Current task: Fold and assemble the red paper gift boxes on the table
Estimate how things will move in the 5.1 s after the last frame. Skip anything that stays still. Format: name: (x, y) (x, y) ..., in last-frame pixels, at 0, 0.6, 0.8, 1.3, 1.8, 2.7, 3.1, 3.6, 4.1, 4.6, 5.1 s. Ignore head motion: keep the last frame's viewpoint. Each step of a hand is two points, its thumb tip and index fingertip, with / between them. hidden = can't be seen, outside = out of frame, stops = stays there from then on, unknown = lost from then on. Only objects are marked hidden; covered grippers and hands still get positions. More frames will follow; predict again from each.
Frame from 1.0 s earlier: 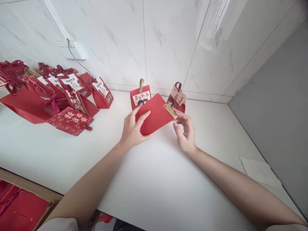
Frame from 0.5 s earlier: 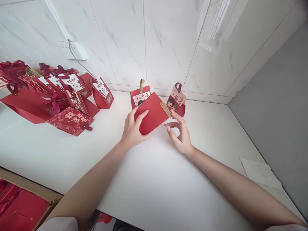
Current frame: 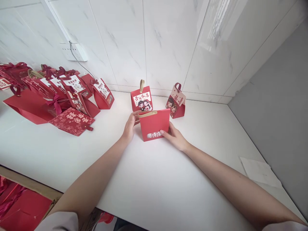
red paper gift box with gold handle and cut-out window: (155, 126) (148, 131) (148, 131) (147, 134) (148, 135) (147, 135) (147, 135) (148, 136) (159, 144) (158, 145) (158, 140)
left hand: (134, 117)/(142, 112) (133, 113)/(141, 116) (134, 115)/(141, 115) (143, 121)/(145, 117) (148, 124)/(145, 123) (140, 116)/(143, 117) (143, 119)/(144, 122) (143, 124)/(143, 122) (153, 135)/(158, 133) (154, 134)/(158, 134) (153, 130)/(151, 120)
right hand: (162, 131)/(163, 118) (158, 139)/(156, 128) (158, 140)/(156, 128) (157, 143)/(155, 130) (156, 144)/(154, 130) (158, 143)/(155, 131) (158, 144)/(154, 131) (159, 141)/(157, 129) (163, 136)/(161, 135) (164, 137)/(161, 136) (162, 134)/(164, 121)

